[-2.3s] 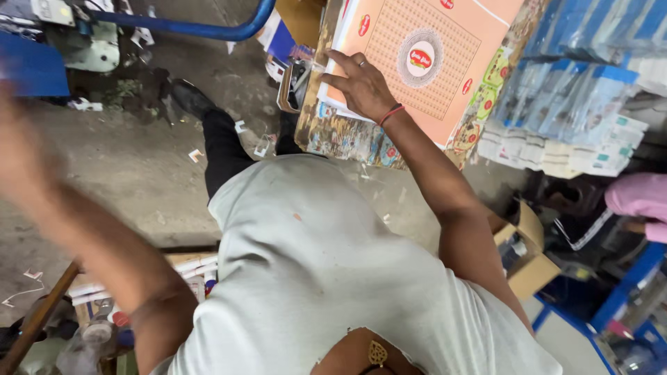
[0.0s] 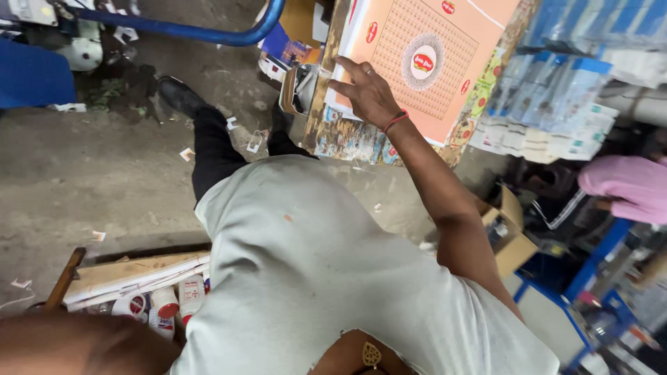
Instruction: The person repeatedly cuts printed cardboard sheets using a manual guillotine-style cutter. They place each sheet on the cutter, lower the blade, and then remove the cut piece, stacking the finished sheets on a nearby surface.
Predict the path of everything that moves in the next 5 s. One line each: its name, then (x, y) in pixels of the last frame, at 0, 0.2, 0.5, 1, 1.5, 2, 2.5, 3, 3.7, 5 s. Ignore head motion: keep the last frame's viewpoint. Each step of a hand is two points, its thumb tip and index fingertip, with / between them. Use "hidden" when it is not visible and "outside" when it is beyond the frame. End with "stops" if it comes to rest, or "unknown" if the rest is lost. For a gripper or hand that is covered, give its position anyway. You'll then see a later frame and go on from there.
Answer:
peach printed cardboard sheet: (432, 50) (432, 50) (432, 50) (441, 36) (442, 37) (439, 36) (454, 43) (462, 8) outside hidden
right hand: (354, 91)/(332, 83) (352, 86)/(339, 82) (352, 88)/(343, 77) (420, 119)/(427, 124) (346, 80)/(327, 78) (345, 68)/(334, 67) (352, 73)/(331, 65) (443, 88)/(437, 79) outside (330, 58)/(317, 52)

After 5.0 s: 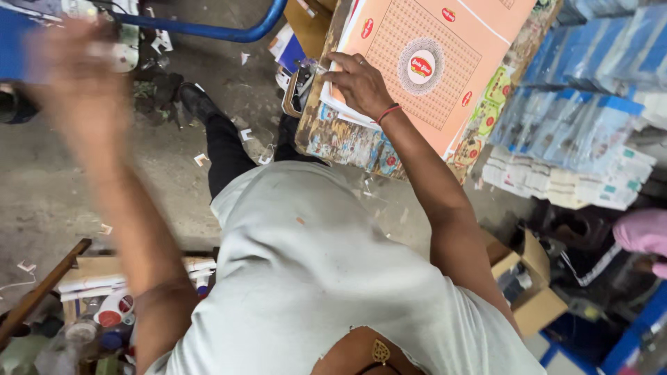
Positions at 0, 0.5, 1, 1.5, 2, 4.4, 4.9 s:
peach printed cardboard sheet: (431, 52) (463, 21) outside outside outside hidden hidden
left hand: (169, 65)/(150, 43) (328, 97)/(308, 59) (395, 2)/outside (27, 39)/outside (282, 78)/(290, 66) unknown
right hand: (336, 83)/(325, 77) (355, 75)/(338, 60) (454, 59)/(471, 32) outside (528, 31)/(541, 11) (372, 46)/(371, 22) (361, 60)/(348, 53)

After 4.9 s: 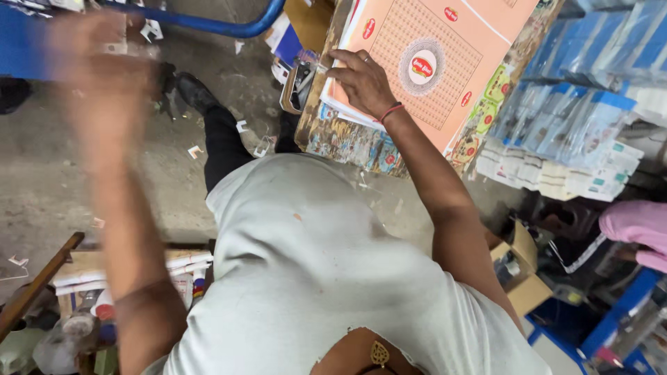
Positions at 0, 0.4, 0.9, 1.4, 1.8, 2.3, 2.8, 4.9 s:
peach printed cardboard sheet: (431, 52) (430, 24) (411, 35) (397, 37) (396, 40) (411, 44) (455, 11) hidden
left hand: (174, 85)/(155, 61) (320, 106)/(294, 62) (252, 121)/(255, 111) (262, 140)/(265, 131) (271, 129)/(265, 113) (314, 115)/(315, 104) (322, 86)/(306, 57) unknown
right hand: (342, 82)/(330, 76) (348, 78)/(326, 63) (418, 139)/(422, 143) (297, 80)/(280, 74) (305, 80)/(290, 78) (312, 82)/(292, 77) (413, 78)/(405, 63) (316, 66)/(296, 58)

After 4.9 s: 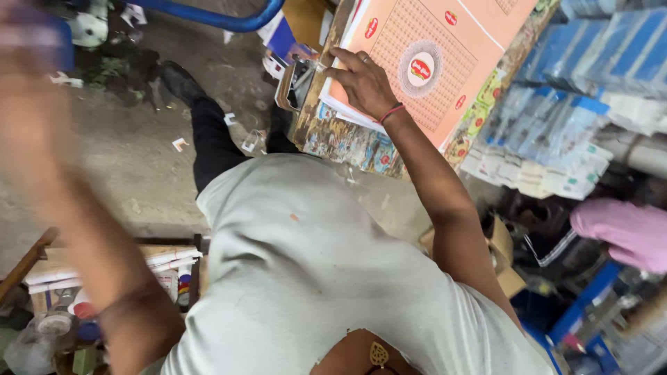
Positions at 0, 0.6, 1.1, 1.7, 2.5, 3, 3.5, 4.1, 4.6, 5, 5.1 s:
peach printed cardboard sheet: (432, 52) (491, 21) outside outside hidden hidden hidden hidden hidden hidden hidden
peach printed cardboard sheet: hidden hidden (415, 27) (415, 27) (415, 27) (462, 31) outside outside hidden hidden hidden
right hand: (345, 79)/(329, 71) (408, 79)/(411, 53) (452, 54)/(457, 29) outside (343, 71)/(321, 61) (355, 68)/(339, 52) (478, 76)/(503, 49) outside (389, 43)/(392, 18) (354, 67)/(329, 56) (355, 60)/(340, 52)

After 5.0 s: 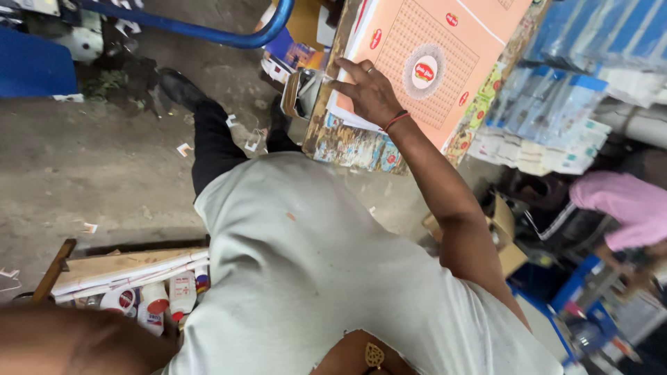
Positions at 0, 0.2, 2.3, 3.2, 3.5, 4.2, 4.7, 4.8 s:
peach printed cardboard sheet: hidden hidden (432, 33) outside outside (472, 33) (470, 28) (471, 23)
right hand: (356, 92)/(335, 85) (357, 89)/(344, 84) (366, 67)/(356, 45) (390, 70)/(379, 53) (469, 116)/(471, 119) (357, 84)/(336, 82) (360, 78)/(348, 76) (361, 73)/(345, 69)

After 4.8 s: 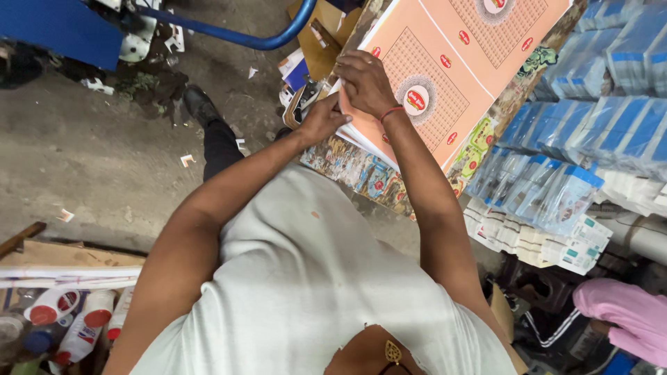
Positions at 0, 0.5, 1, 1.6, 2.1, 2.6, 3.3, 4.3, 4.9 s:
peach printed cardboard sheet: (446, 63) (463, 43) outside outside outside hidden hidden hidden hidden
peach printed cardboard sheet: hidden hidden (435, 28) (435, 28) (435, 28) (435, 28) (454, 33) (446, 20) (462, 26)
left hand: (351, 120)/(349, 102) (348, 108)/(345, 87) (449, 19)/(466, 20) outside outside unknown
right hand: (350, 82)/(337, 74) (360, 88)/(352, 70) (466, 99)/(484, 83) outside (385, 96)/(383, 84) (363, 55)/(353, 45) (421, 116)/(426, 125) (346, 56)/(334, 49) (349, 57)/(332, 49)

